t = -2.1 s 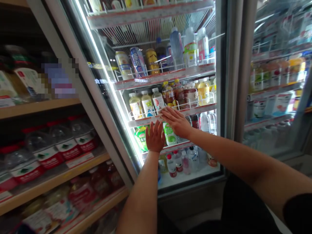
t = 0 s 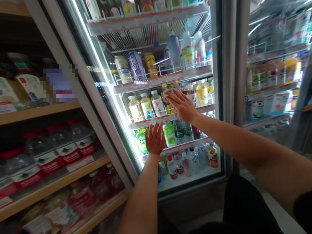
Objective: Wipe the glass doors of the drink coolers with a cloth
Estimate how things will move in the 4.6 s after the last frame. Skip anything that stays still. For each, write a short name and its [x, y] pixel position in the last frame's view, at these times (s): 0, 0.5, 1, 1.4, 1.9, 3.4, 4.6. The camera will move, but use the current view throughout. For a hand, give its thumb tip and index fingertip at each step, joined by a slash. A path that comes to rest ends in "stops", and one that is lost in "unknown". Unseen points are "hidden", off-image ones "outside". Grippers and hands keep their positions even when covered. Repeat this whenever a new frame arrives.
pink patterned cloth: [170, 96] [179, 94] [187, 98] [190, 109] [188, 122] [161, 129] [170, 137]
right hand: [176, 106]/[165, 94] [183, 105]/[176, 92] [189, 110]/[184, 98] [192, 121]/[188, 110] [193, 130]/[186, 123] [166, 138]/[158, 128] [194, 108]/[197, 94]

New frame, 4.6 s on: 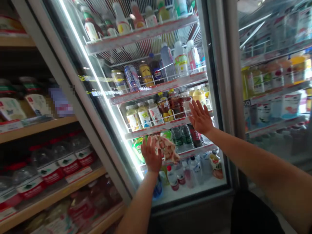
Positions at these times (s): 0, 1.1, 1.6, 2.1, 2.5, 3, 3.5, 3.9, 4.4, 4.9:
pink patterned cloth: [164, 148] [171, 138] [169, 140] [159, 145] [151, 153] [142, 154] [137, 153] [135, 148] [139, 146] [138, 142]
left hand: [158, 147]/[154, 139] [176, 141]/[178, 132] [171, 145]/[176, 138] [160, 148]/[163, 138] [151, 152]/[154, 143] [143, 155]/[143, 144] [139, 153]/[135, 143] [138, 148]/[129, 139] [136, 148]/[133, 140] [138, 143]/[138, 138]
right hand: [189, 117]/[190, 103] [195, 121]/[193, 109] [196, 121]/[194, 110] unknown

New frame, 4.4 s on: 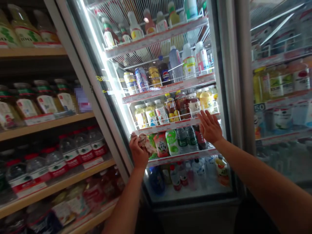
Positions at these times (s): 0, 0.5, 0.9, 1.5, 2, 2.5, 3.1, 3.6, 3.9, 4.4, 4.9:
pink patterned cloth: [144, 143] [143, 139] [151, 141] [150, 138] [156, 139] [159, 140] [163, 142] [166, 144] [165, 142] [150, 132] [164, 135]
left hand: [141, 144]/[139, 137] [143, 140]/[144, 135] [148, 144]/[148, 135] [148, 140]/[148, 130] [153, 141]/[155, 131] [159, 141]/[159, 131] [161, 143]/[163, 133] [169, 148]/[168, 136] [163, 144]/[169, 137] [153, 133]/[156, 125] [167, 141]/[171, 132]

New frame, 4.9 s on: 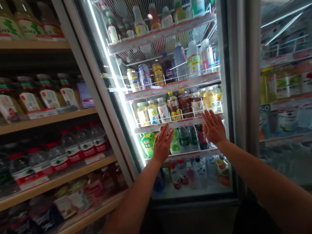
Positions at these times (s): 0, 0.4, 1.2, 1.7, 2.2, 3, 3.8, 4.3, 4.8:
pink patterned cloth: [166, 133] [166, 130] [165, 127] [164, 127] [159, 128] [151, 130] [145, 132] [141, 132] [140, 133]
left hand: [169, 140]/[174, 131] [169, 133]/[172, 126] [167, 131]/[170, 121] [164, 130]/[169, 124] [160, 131]/[164, 124] [152, 133]/[155, 125] [146, 135]/[150, 127] [142, 134]/[145, 126] [141, 137]/[144, 128]

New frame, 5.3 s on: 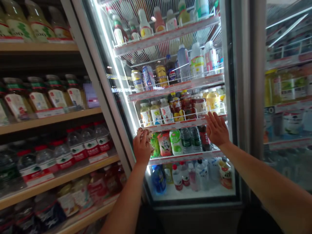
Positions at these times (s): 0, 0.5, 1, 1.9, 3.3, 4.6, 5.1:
pink patterned cloth: [145, 137] [147, 142] [147, 146] [151, 156] [157, 164] [151, 141] [149, 141]
left hand: [145, 140]/[147, 131] [146, 145]/[149, 136] [147, 149]/[150, 139] [150, 159]/[153, 149] [156, 167]/[160, 157] [149, 146]/[154, 137] [148, 145]/[152, 136]

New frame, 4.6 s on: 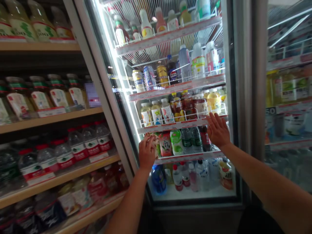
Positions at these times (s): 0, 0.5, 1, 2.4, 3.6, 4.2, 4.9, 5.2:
pink patterned cloth: [152, 141] [150, 141] [146, 134] [140, 119] [162, 132] [167, 140] [169, 146] [167, 142]
left hand: [150, 146]/[155, 136] [149, 144]/[153, 135] [146, 138]/[150, 130] [141, 123]/[144, 114] [162, 135]/[167, 128] [166, 144]/[172, 136] [170, 149]/[176, 144] [166, 147]/[173, 140]

